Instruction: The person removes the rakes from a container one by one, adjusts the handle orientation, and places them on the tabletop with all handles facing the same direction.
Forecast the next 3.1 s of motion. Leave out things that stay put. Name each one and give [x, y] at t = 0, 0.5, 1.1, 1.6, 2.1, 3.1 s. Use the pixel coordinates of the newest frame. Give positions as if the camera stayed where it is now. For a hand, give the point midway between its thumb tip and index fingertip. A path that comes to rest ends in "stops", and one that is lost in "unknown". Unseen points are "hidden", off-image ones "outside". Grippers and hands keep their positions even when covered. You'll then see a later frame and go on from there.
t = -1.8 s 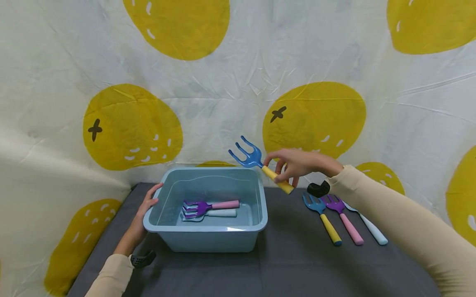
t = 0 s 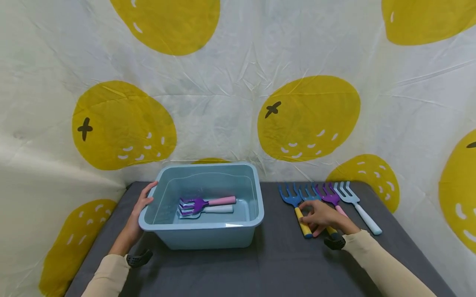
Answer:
right hand: [304, 216] [305, 217] [305, 217] [305, 217] [305, 217] [270, 170]

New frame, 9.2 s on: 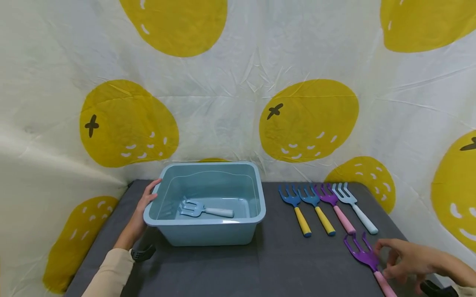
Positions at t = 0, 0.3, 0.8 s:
right hand: [385, 266] [356, 225] [284, 183]

